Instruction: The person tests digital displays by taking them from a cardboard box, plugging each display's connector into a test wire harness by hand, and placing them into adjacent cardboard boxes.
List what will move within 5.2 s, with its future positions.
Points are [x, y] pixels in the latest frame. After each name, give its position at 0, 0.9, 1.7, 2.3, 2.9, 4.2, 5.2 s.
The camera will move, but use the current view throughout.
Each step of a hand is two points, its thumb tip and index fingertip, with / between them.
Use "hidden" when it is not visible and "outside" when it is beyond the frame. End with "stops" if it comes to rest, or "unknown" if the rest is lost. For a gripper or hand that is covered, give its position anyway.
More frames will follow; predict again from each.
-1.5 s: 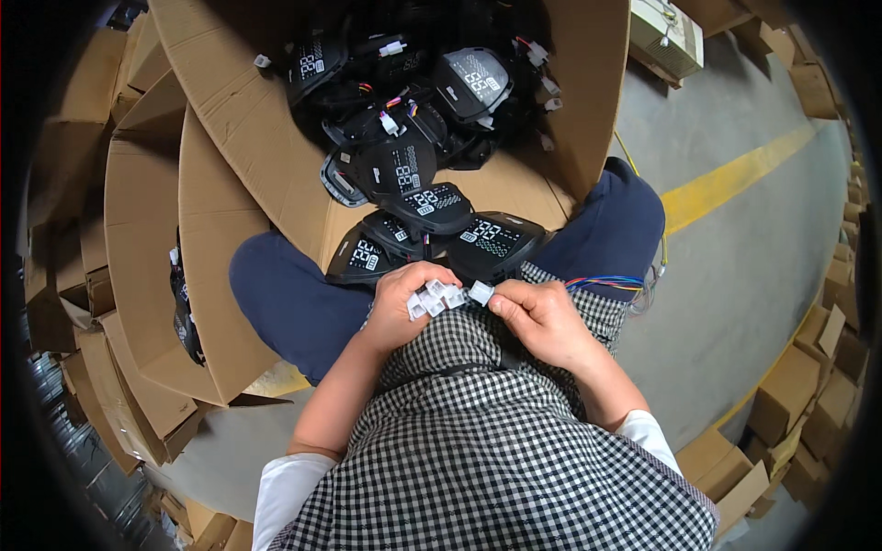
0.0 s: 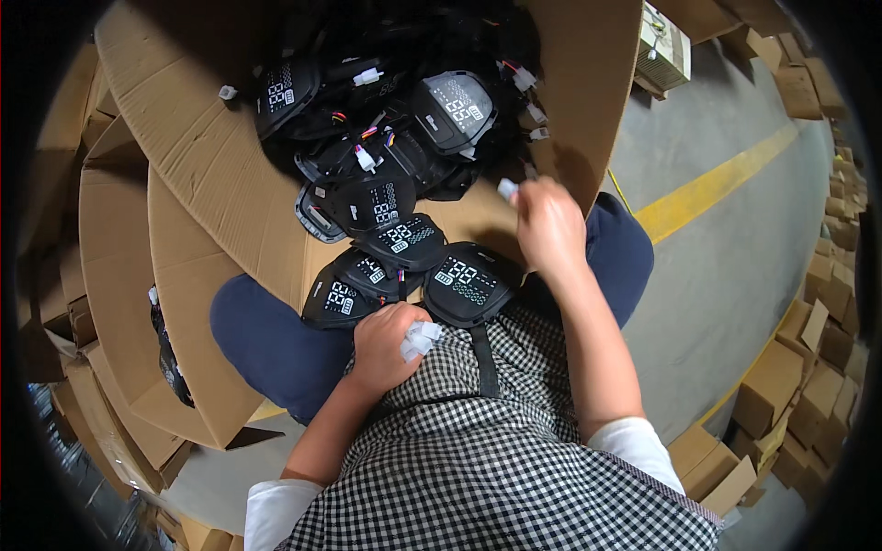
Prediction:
test wire harness with white plug: [507, 189] [540, 155] [448, 322] [425, 340] [468, 184] [445, 267] [430, 196]
bunch of black digital displays: [375, 270] [370, 273] [345, 298] [353, 295] [93, 341] hidden hidden
black digital display: hidden [514, 202] [409, 246] [414, 254] hidden hidden hidden
bunch of black digital displays: hidden hidden hidden hidden hidden [398, 258] [376, 268]
left hand: [422, 337]/[423, 323] [420, 324]/[410, 317] [409, 333]/[400, 318] [415, 352]/[405, 335] [85, 458]/[80, 432] [405, 334]/[403, 313] [416, 325]/[401, 307]
right hand: [515, 200]/[523, 201] [556, 174]/[562, 172] [457, 335]/[467, 334] [439, 342]/[441, 338] [477, 190]/[481, 188] [453, 271]/[457, 289] [435, 206]/[440, 219]

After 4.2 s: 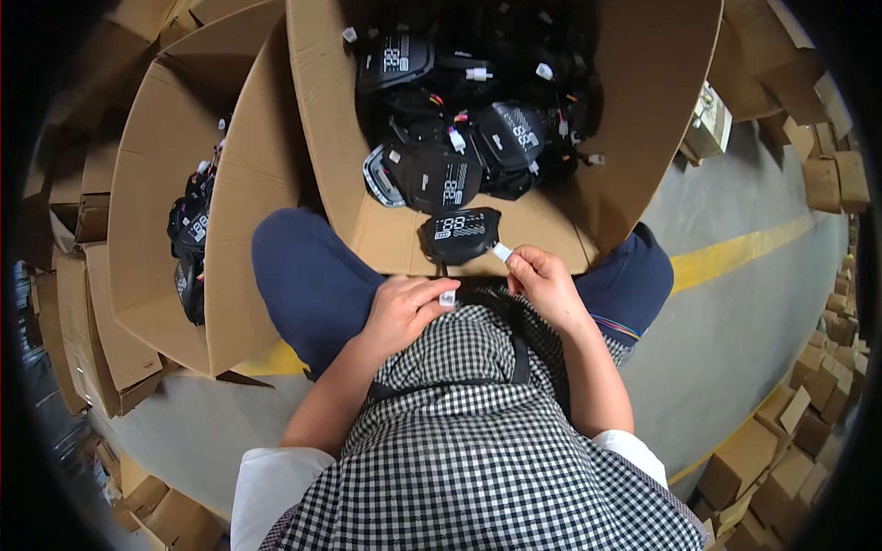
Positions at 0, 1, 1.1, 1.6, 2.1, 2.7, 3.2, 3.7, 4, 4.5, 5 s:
test wire harness with white plug: [502, 252] [498, 189] [473, 151] [555, 133] [472, 312] [489, 289] [469, 312] [495, 166] [505, 177] [485, 293] [465, 312]
bunch of black digital displays: [460, 234] [433, 240] [435, 241] [439, 236] [423, 244] [430, 240] [423, 239] [424, 230] [417, 225] [444, 229] [447, 232]
black digital display: [441, 180] [441, 180] [441, 180] [498, 163] [405, 238] [426, 228] [420, 232] [422, 221] [416, 215] [423, 221] [416, 228]
left hand: [447, 308]/[452, 286] [459, 301]/[448, 282] [462, 300]/[450, 285] [450, 275]/[446, 277] [464, 317]/[479, 281] [458, 299]/[461, 285] [455, 317]/[463, 297] [454, 299]/[443, 293] [437, 283]/[445, 265] [473, 296]/[474, 277] [461, 321]/[464, 301]
right hand: [509, 257]/[506, 275] [501, 199]/[501, 212] [480, 155]/[480, 161] [562, 145]/[561, 141] [471, 323]/[472, 314] [496, 301]/[506, 306] [480, 311]/[482, 332] [505, 172]/[507, 173] [516, 195]/[516, 187] [499, 307]/[500, 302] [475, 322]/[476, 319]

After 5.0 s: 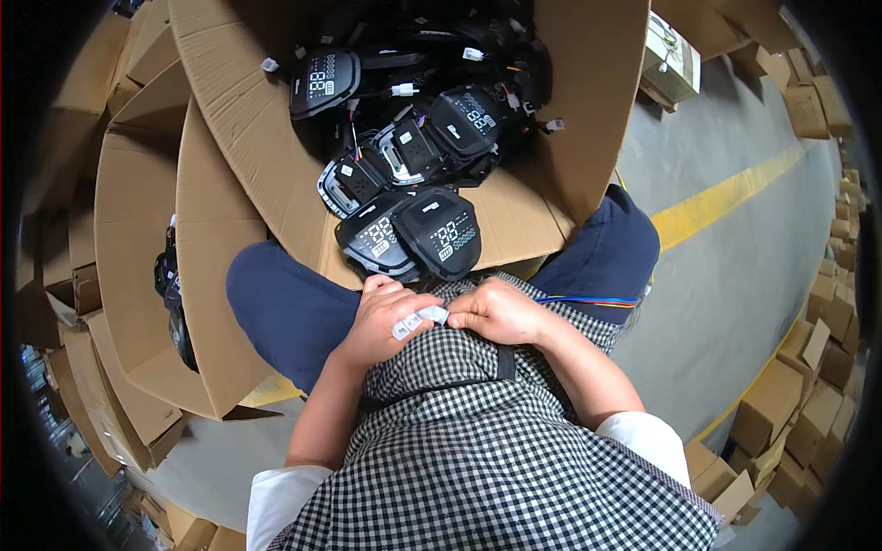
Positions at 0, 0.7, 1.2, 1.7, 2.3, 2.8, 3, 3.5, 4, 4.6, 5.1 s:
test wire harness with white plug: [440, 315] [505, 154] [509, 171] [524, 159] [480, 273] [449, 299] [442, 309] [471, 214] [480, 167] [475, 217] [460, 232]
bunch of black digital displays: [407, 237] [404, 234] [399, 231] [398, 236] [401, 234] [401, 236] [400, 240] [402, 239] [406, 236] [133, 295] [181, 316]
black digital display: [375, 240] [367, 228] [358, 231] [356, 239] [356, 238] [357, 243] [354, 247] [357, 238] [362, 237] hidden hidden
black digital display: hidden hidden [501, 160] [496, 174] [429, 216] [430, 222] [434, 230] [439, 236] [445, 234] hidden hidden
left hand: [437, 325]/[437, 304] [419, 312]/[416, 284] [404, 294]/[397, 289] [415, 285]/[411, 283] [426, 298]/[411, 279] [432, 312]/[425, 293] [428, 318]/[422, 304] [422, 319]/[415, 298] [428, 307]/[418, 298] [95, 409]/[96, 395] [197, 255]/[191, 260]
right hand: [450, 324]/[452, 320] [516, 163]/[519, 162] [523, 182]/[525, 178] [543, 185]/[551, 182] [488, 288]/[490, 278] [483, 302]/[479, 289] [478, 312]/[466, 299] [485, 222]/[487, 221] [478, 158]/[478, 162] [478, 219]/[481, 219] [458, 232]/[470, 233]

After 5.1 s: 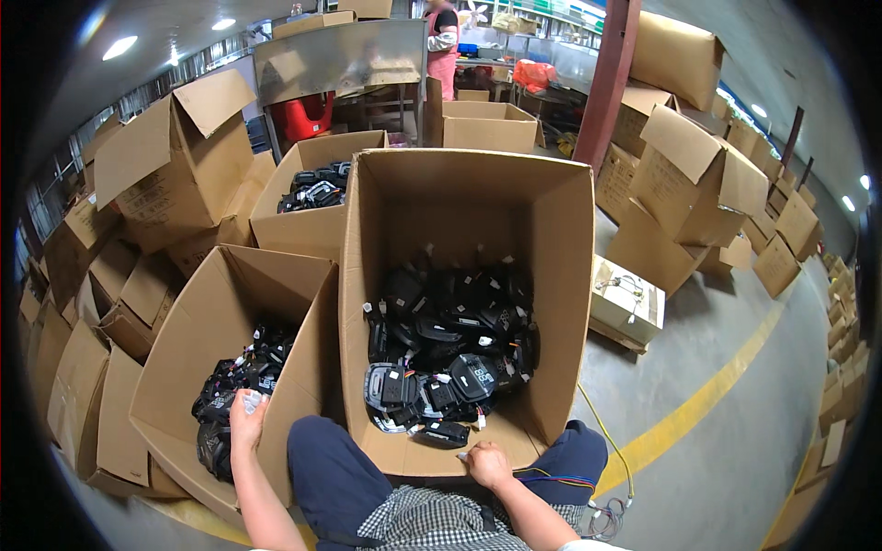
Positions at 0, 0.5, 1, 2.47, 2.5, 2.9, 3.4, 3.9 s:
test wire harness with white plug: [463, 457] [463, 459] [463, 459] [463, 459] [463, 460] [464, 452] [454, 481] [450, 489]
bunch of black digital displays: [223, 427] [222, 428] [222, 432] [231, 403] stops
bunch of black digital displays: hidden hidden hidden hidden hidden [414, 412] [416, 444] [413, 445]
left hand: [264, 398]/[257, 398] [265, 400]/[257, 401] [265, 401]/[257, 401] [438, 391]/[438, 369] [440, 388]/[439, 366] [433, 417]/[439, 401] [438, 487]/[438, 476] [438, 491]/[439, 481]
right hand: [462, 457]/[471, 459] [461, 458]/[473, 460] [462, 458]/[472, 460] [466, 462]/[473, 463] [466, 463]/[473, 464] [469, 455]/[470, 457] [458, 480]/[462, 491] [456, 491]/[454, 500]

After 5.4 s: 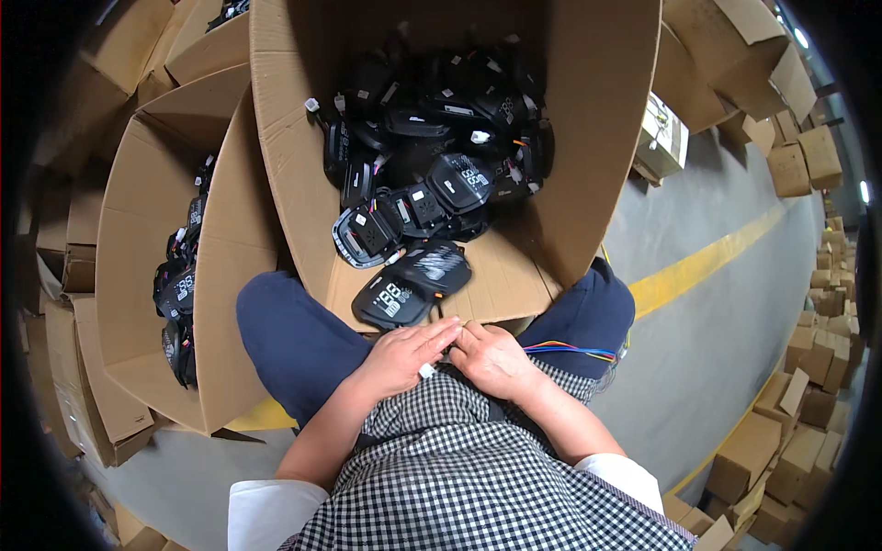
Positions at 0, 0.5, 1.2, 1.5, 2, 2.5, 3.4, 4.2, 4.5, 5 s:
test wire harness with white plug: [458, 339] [468, 333] [453, 345] [442, 330] [489, 162] [434, 305] [450, 325] [490, 218] [484, 173] [434, 328]
bunch of black digital displays: [394, 298] [392, 293] [401, 296] [403, 289] [394, 272] [396, 270] [397, 283] [400, 281] stops
black digital display: [433, 266] [409, 278] [425, 290] [428, 285] [416, 271] [394, 267] [386, 284] [377, 278] [383, 277] [386, 272]
black digital display: hidden hidden hidden hidden hidden [456, 260] [447, 278] [432, 281] [441, 278] [432, 270]
left hand: [438, 356]/[455, 329] [431, 341]/[437, 326] [435, 350]/[431, 347] [428, 338]/[429, 337] [410, 329]/[411, 314] [419, 316]/[428, 284] [420, 340]/[437, 318] [415, 347]/[412, 340] [426, 338]/[418, 329] [425, 330]/[418, 323]
right hand: [458, 362]/[466, 355] [477, 340]/[474, 341] [477, 349]/[472, 347] [455, 333]/[456, 331] [501, 168]/[500, 167] [437, 322]/[446, 319] [454, 329]/[451, 344] [496, 223]/[499, 232] [494, 172]/[497, 174] [451, 333]/[459, 329]

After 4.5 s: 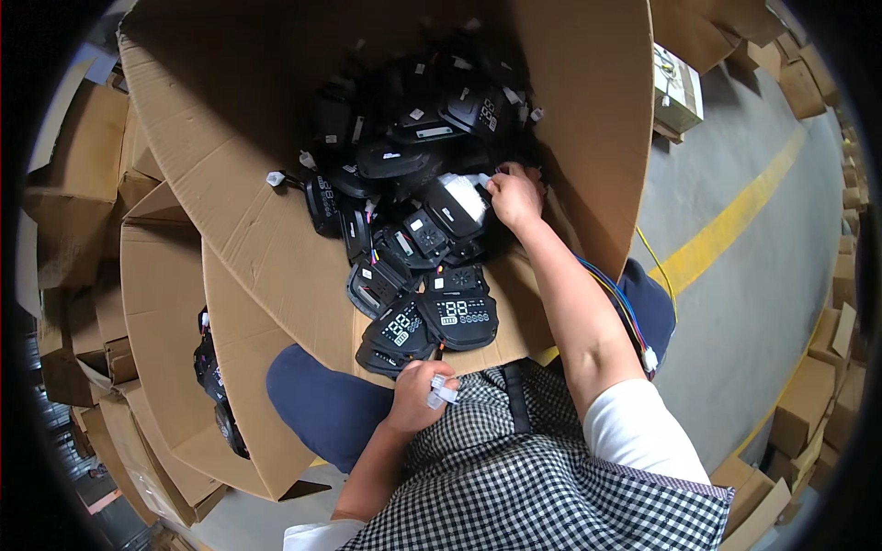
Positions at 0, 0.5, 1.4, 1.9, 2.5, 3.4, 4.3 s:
test wire harness with white plug: [484, 182] [457, 377] [491, 375] [475, 379] [480, 208] [464, 346] [458, 396]
bunch of black digital displays: [420, 326] [415, 331] [418, 335] [419, 331] [417, 330] [422, 347] [433, 331]
black digital display: hidden [470, 300] [454, 310] [453, 318] [445, 313] [448, 319] [435, 317]
black digital display: hidden hidden hidden hidden hidden [501, 319] [483, 327]
left hand: [455, 380]/[444, 374] [450, 378]/[439, 375] [460, 380]/[454, 375] [462, 394]/[452, 382] [450, 389]/[447, 376] [460, 384]/[457, 372] [444, 408]/[449, 397]
right hand: [494, 179]/[500, 179] [475, 380]/[482, 374] [502, 382]/[506, 381] [491, 380]/[492, 374] [483, 211]/[486, 210] [473, 351]/[474, 366] [466, 398]/[468, 394]

